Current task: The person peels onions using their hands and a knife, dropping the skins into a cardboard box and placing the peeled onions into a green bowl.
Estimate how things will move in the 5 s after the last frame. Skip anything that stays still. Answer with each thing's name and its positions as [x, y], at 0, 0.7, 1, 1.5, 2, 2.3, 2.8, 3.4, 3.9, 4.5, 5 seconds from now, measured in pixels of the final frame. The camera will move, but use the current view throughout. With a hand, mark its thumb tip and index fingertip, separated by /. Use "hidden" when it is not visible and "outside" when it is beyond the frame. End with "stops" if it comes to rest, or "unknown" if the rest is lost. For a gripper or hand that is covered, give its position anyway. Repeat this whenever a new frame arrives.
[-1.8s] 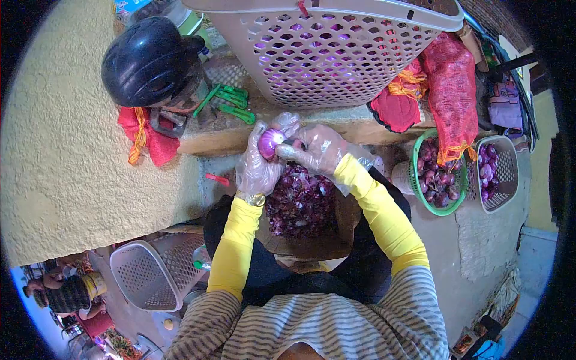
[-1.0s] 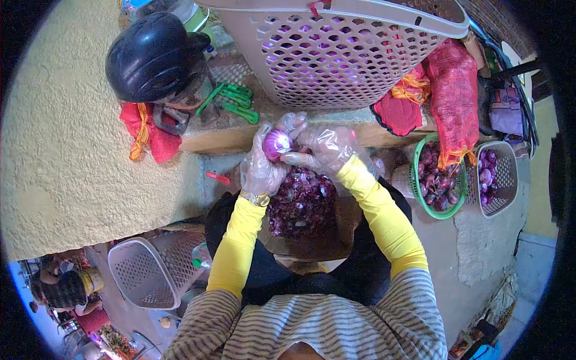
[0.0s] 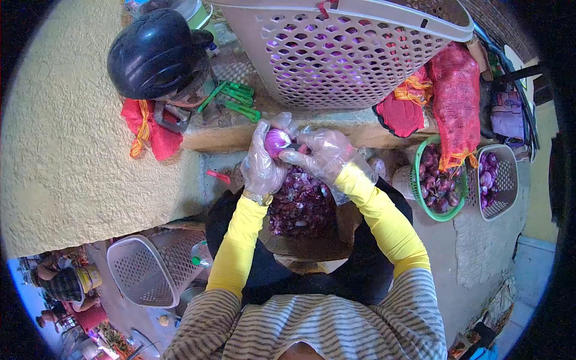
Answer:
peeled purple onion: [277, 143] [280, 144] [278, 144] [273, 142] [281, 140] [285, 139] [279, 133] [290, 139] [290, 139] [283, 142] [283, 140]
small knife with pink handle: [300, 148] [301, 147] [302, 148] [304, 135] [315, 131] [316, 140] [310, 160] [311, 136] [312, 144] [307, 168] [317, 165]
left hand: [259, 123]/[281, 119] [258, 122]/[284, 123] [261, 126]/[280, 126] [249, 125]/[266, 124] [275, 127]/[281, 121] [272, 125]/[290, 122] [258, 119]/[278, 113] [275, 127]/[298, 123] [279, 127]/[299, 122] [270, 126]/[291, 126] [273, 128]/[291, 120]
right hand: [281, 159]/[299, 152] [281, 164]/[301, 155] [283, 162]/[304, 158] [281, 153]/[304, 146] [291, 137]/[311, 144] [294, 147]/[317, 152] [295, 183]/[308, 171] [292, 152]/[317, 139] [297, 150]/[311, 153] [297, 181]/[317, 171] [310, 184]/[325, 165]

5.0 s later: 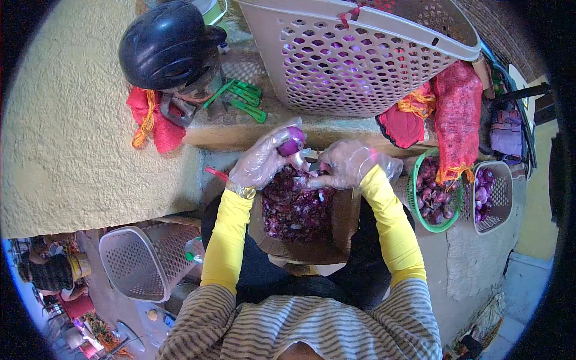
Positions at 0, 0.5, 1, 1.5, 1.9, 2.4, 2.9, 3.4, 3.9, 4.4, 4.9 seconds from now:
peeled purple onion: [290, 141] [285, 144] [291, 150] [293, 154] [295, 159] [298, 157] [284, 142] [286, 145] [298, 151] stops
small knife with pink handle: [320, 168] [321, 149] [320, 146] [312, 157] [311, 165] [312, 164] [307, 173] [304, 182] [314, 151] stops
left hand: [281, 129]/[298, 123] [276, 123]/[299, 138] [286, 131]/[305, 147] [293, 134]/[302, 160] [299, 139]/[313, 158] [296, 137]/[309, 146] [273, 123]/[290, 136] [278, 126]/[293, 132] [292, 132]/[303, 145] [293, 133]/[306, 138] [294, 132]/[307, 136]
right hand: [313, 187]/[328, 170] [306, 172]/[331, 152] [306, 168]/[330, 146] [299, 166]/[316, 156] [304, 175]/[317, 167] [306, 171]/[315, 165] [294, 191]/[313, 181] [296, 204]/[312, 181] [294, 168]/[321, 156] [295, 161]/[317, 159] [297, 162]/[319, 159]

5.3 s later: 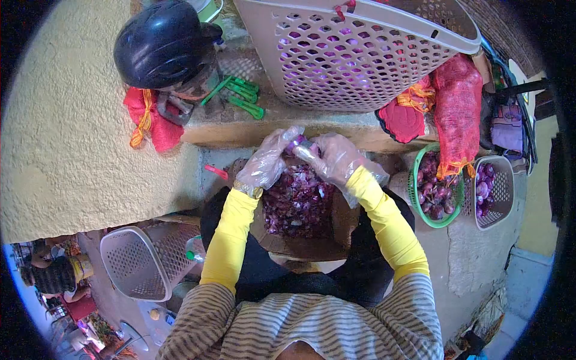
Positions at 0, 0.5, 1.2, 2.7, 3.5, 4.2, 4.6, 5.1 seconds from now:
peeled purple onion: [296, 146] [290, 145] [292, 146] [286, 145] [289, 130] [297, 136] stops
small knife with pink handle: [313, 148] [306, 163] [315, 145] [305, 170] [334, 134] [324, 135] [324, 138] [324, 146]
left hand: [291, 129]/[303, 132] [289, 125]/[300, 130] [285, 124]/[302, 137] [281, 120]/[299, 128] [301, 135]/[294, 112] [307, 145]/[304, 120] [305, 147]/[303, 118] [301, 144]/[298, 115]
right hand: [297, 155]/[315, 159] [292, 173]/[315, 170] [294, 168]/[316, 151] [292, 189]/[314, 171] [313, 129]/[322, 138] [309, 144]/[326, 138] [307, 144]/[326, 142] [309, 153]/[323, 158]

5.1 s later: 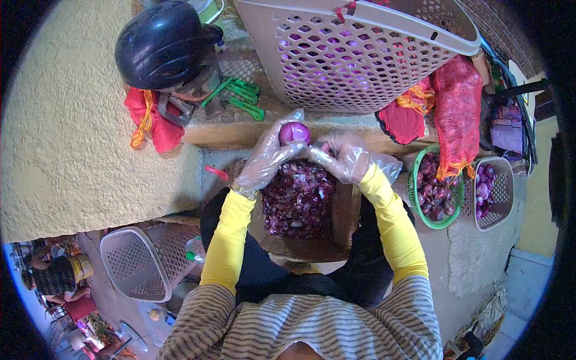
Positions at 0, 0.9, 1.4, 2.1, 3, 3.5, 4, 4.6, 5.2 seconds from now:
peeled purple onion: [294, 135] [278, 122] [271, 119] [264, 126] [302, 69] hidden hidden hidden hidden
small knife with pink handle: [324, 148] [302, 178] [307, 180] [315, 177] hidden hidden hidden hidden hidden
left hand: [301, 145]/[298, 117] [264, 118]/[280, 103] [252, 112]/[279, 101] [250, 115]/[272, 101] [295, 65]/[303, 37] outside [302, 151]/[311, 144] [302, 143]/[315, 141] [307, 143]/[320, 143]
right hand: [308, 155]/[323, 160] [300, 189]/[309, 178] [308, 184]/[308, 175] [315, 184]/[318, 175] [324, 190]/[323, 184] [334, 186]/[333, 182] [446, 173]/[454, 165] [451, 181]/[451, 180] [464, 196]/[465, 192]

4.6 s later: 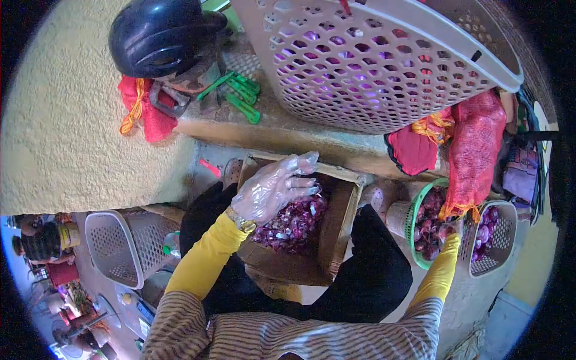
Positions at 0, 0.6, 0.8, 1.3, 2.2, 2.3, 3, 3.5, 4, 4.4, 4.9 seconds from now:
small knife with pink handle: hidden hidden hidden [337, 187] [312, 176] [316, 170] [318, 170] [303, 179] [303, 170] stops
unpeeled dark red onion: hidden [462, 236] [465, 245] [313, 192] [271, 176] [268, 176] [256, 186] [253, 174] [274, 182] [280, 184] [284, 181]
left hand: [289, 162]/[307, 160] [294, 163]/[312, 163] [290, 163]/[309, 170] [297, 178]/[323, 175] [283, 199]/[271, 146] [282, 201]/[273, 145] [271, 201]/[263, 161] [237, 162]/[251, 145] [259, 167]/[272, 157] [244, 164]/[255, 151] [282, 220]/[268, 156]
right hand: [453, 218]/[453, 216] [463, 238]/[465, 233] [474, 245]/[470, 235] [302, 196]/[316, 171] [286, 178]/[291, 165] [292, 176]/[293, 164] [300, 175]/[296, 167] [281, 183]/[278, 174] [292, 170]/[280, 164] [290, 174]/[277, 173] [289, 171]/[282, 169]

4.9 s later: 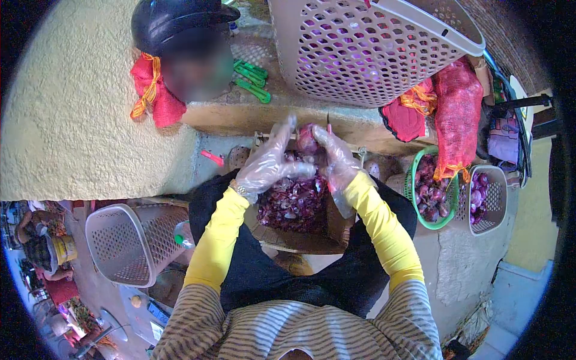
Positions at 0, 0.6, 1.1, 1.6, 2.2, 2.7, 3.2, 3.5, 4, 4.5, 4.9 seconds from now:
small knife with pink handle: [328, 128] [330, 131] [333, 126] [331, 124] [315, 148] [309, 134] [312, 136] [314, 135] [314, 142] [308, 148] [315, 137]
unpeeled dark red onion: [309, 139] [292, 134] [292, 138] [291, 142] [271, 127] [289, 135] [293, 136] [294, 136] [294, 136] [291, 135] [298, 138]
left hand: [310, 175]/[292, 121] [301, 144]/[296, 118] [299, 141]/[297, 122] [294, 136]/[298, 126] [257, 113]/[272, 109] [272, 118]/[292, 115] [278, 120]/[292, 115] [278, 120]/[295, 115] [278, 120]/[295, 115] [280, 122]/[293, 120] [283, 122]/[300, 118]
right hand: [315, 128]/[305, 130] [317, 127]/[305, 132] [311, 134]/[311, 130] [307, 134]/[308, 125] [297, 158]/[296, 152] [292, 150]/[317, 141] [294, 147]/[315, 146] [295, 146]/[317, 145] [297, 141]/[313, 152] [291, 162]/[314, 155] [297, 153]/[324, 140]

